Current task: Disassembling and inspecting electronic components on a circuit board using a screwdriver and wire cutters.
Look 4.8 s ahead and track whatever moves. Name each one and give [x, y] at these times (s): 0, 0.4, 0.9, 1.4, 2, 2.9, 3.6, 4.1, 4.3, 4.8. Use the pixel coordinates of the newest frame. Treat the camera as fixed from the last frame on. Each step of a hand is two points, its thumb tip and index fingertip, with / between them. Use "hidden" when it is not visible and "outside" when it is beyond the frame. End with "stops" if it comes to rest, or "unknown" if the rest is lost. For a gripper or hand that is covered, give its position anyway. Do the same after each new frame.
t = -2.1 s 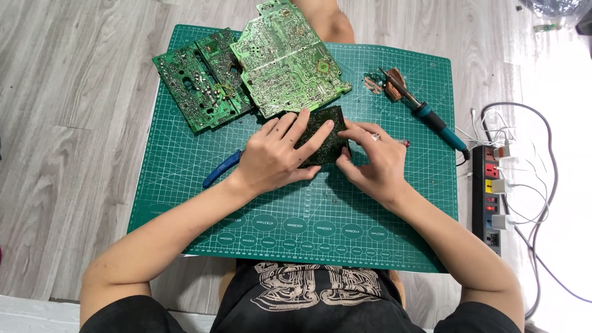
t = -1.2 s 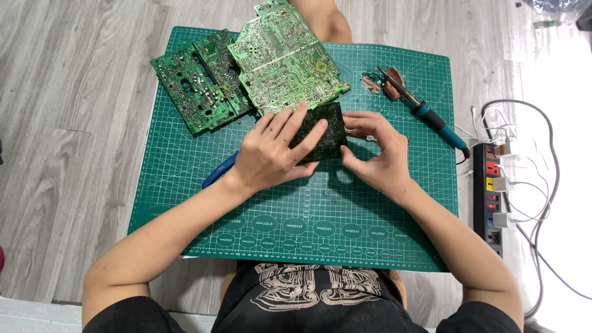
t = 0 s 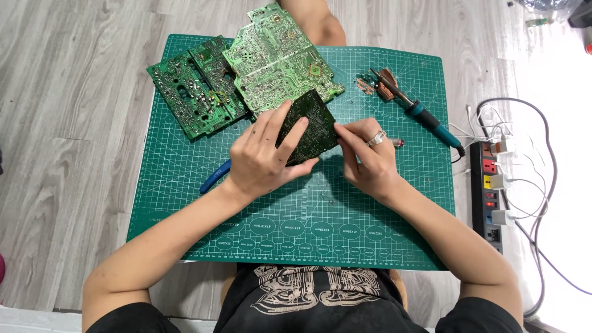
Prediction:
small dark green circuit board: [304, 128] [306, 127] [305, 127] [316, 152] [341, 146] [325, 152] [341, 146] [349, 145] [349, 144] [342, 134]
left hand: [319, 154]/[309, 116] [319, 151]/[304, 121] [316, 152]/[300, 111] [323, 183]/[308, 120] [327, 184]/[327, 148] [330, 194]/[338, 171] [327, 174]/[332, 152] [323, 165]/[330, 147] [321, 161]/[328, 146] [327, 173]/[326, 165]
right hand: [344, 133]/[334, 124] [345, 130]/[336, 120] [334, 147]/[339, 120] [328, 188]/[335, 105] [325, 183]/[364, 118] [316, 182]/[341, 130] [322, 162]/[357, 106] [324, 165]/[361, 104] [324, 162]/[363, 104] [320, 163]/[363, 112]

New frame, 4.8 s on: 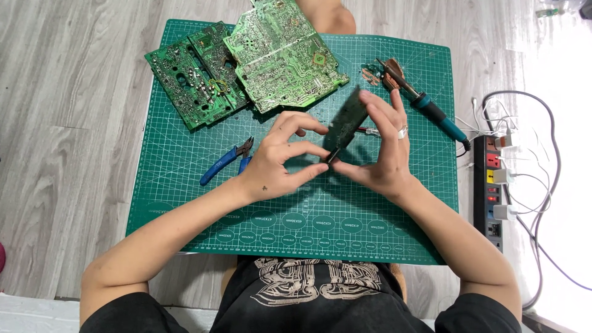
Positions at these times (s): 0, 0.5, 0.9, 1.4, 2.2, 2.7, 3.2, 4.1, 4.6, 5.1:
small dark green circuit board: [345, 124] [343, 122] [341, 120] [358, 107] [300, 111] [229, 55] [250, 68] [278, 101] [283, 110] [282, 107]
blue-handled wire cutters: [234, 159] [234, 159] [234, 159] [234, 159] [234, 159] [234, 159] [272, 177] [344, 131] [334, 136] [334, 138]
left hand: [329, 164]/[328, 156] [329, 163]/[322, 160] [330, 164]/[321, 163] [321, 150]/[322, 138] [293, 143]/[283, 74] [247, 93]/[193, 35] [257, 105]/[215, 41] [289, 131]/[261, 67] [292, 138]/[272, 77] [290, 135]/[269, 75]
right hand: [322, 154]/[367, 101] [317, 152]/[362, 117] [318, 153]/[364, 123] [329, 137]/[386, 97] [317, 165]/[340, 102] [274, 210]/[239, 195] [285, 219]/[295, 197] [350, 151]/[341, 115] [334, 146]/[337, 115] [333, 145]/[338, 116]

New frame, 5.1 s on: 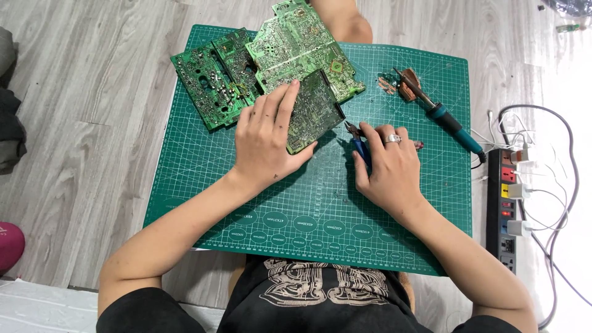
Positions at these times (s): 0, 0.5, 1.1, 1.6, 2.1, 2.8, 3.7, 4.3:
left hand: [314, 140]/[300, 81] [316, 141]/[302, 82] [318, 139]/[305, 83] [318, 140]/[305, 82] [316, 140]/[303, 82] [320, 144]/[311, 88] [313, 140]/[309, 75] [307, 143]/[294, 69]
right hand: [356, 151]/[362, 123] [356, 151]/[364, 122] [355, 149]/[363, 121] [355, 150]/[363, 121] [356, 151]/[363, 122] [354, 147]/[361, 120] [364, 148]/[357, 131] [373, 145]/[352, 140]

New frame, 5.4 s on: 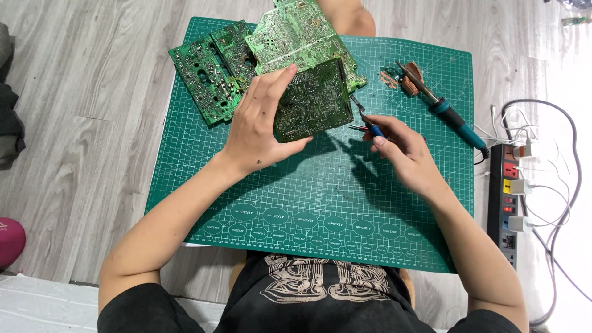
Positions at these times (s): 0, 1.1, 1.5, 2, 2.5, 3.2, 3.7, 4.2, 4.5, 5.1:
small dark green circuit board: [313, 101] [305, 112] [306, 112] [316, 118] [318, 118] [318, 115] [319, 113] [319, 105] stops
blue-handled wire cutters: [374, 129] [372, 151] [364, 158] [371, 146] [371, 146] [371, 144] [379, 142] [380, 149] [390, 142] [386, 145]
left hand: [309, 134]/[296, 70] [304, 141]/[302, 75] [304, 142]/[303, 75] [314, 149]/[304, 82] [318, 150]/[307, 83] [321, 146]/[307, 81] [325, 144]/[303, 77] [316, 142]/[291, 64] [318, 142]/[292, 71] [322, 141]/[302, 86]
right hand: [377, 141]/[364, 118] [368, 155]/[377, 131] [360, 162]/[362, 140] [363, 146]/[375, 123] [363, 148]/[375, 126] [361, 146]/[374, 123] [367, 145]/[372, 127] [380, 158]/[368, 140] [385, 151]/[376, 129] [378, 147]/[387, 119]

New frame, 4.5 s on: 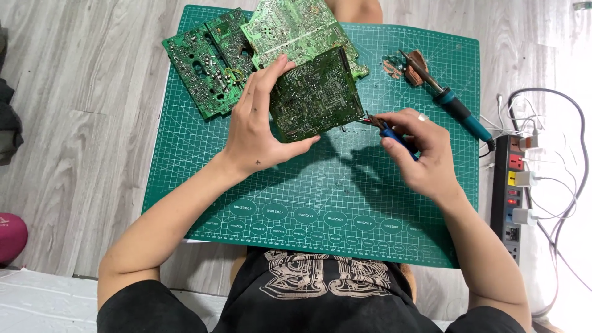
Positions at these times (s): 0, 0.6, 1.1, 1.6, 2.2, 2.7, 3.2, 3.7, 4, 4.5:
small dark green circuit board: [316, 95] [317, 100] [316, 100] [323, 109] stops
blue-handled wire cutters: [389, 134] [385, 137] [385, 137] [379, 135] [377, 133] [379, 130] [378, 136] [378, 134] [380, 132] [383, 131]
left hand: [314, 135]/[285, 60] [319, 134]/[295, 77] [317, 133]/[293, 73] [328, 137]/[307, 96] [326, 138]/[304, 91] [323, 136]/[303, 89] [325, 136]/[304, 92] [326, 138]/[309, 104] [323, 136]/[305, 94] [327, 136]/[311, 100]
right hand: [384, 143]/[375, 120] [377, 139]/[386, 109] [377, 138]/[383, 110] [370, 135]/[386, 104] [367, 140]/[367, 113] [376, 140]/[367, 120] [369, 140]/[373, 108] [369, 136]/[371, 111] [373, 139]/[364, 117] [375, 139]/[373, 110]

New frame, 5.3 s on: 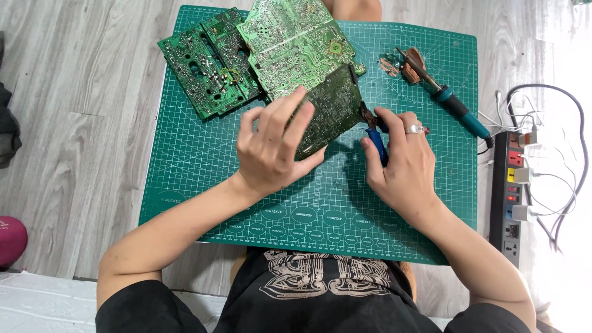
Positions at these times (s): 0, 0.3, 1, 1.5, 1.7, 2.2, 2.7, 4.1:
small dark green circuit board: [325, 111] [314, 100] [323, 107] [322, 107] [323, 109] [320, 103] [322, 106] [325, 106]
blue-handled wire cutters: [376, 136] [378, 136] [381, 133] [380, 132] [359, 148] [379, 135] [372, 134] [381, 135]
left hand: [328, 136]/[310, 106] [323, 132]/[283, 74] [322, 133]/[310, 99] [322, 137]/[302, 86] [321, 140]/[301, 83] [322, 132]/[296, 85] [322, 131]/[306, 100] [323, 130]/[308, 101]
right hand: [368, 139]/[379, 108] [369, 138]/[381, 109] [371, 138]/[378, 104] [372, 129]/[383, 98] [354, 144]/[359, 112] [370, 135]/[380, 105] [365, 133]/[377, 104] [371, 136]/[375, 107]

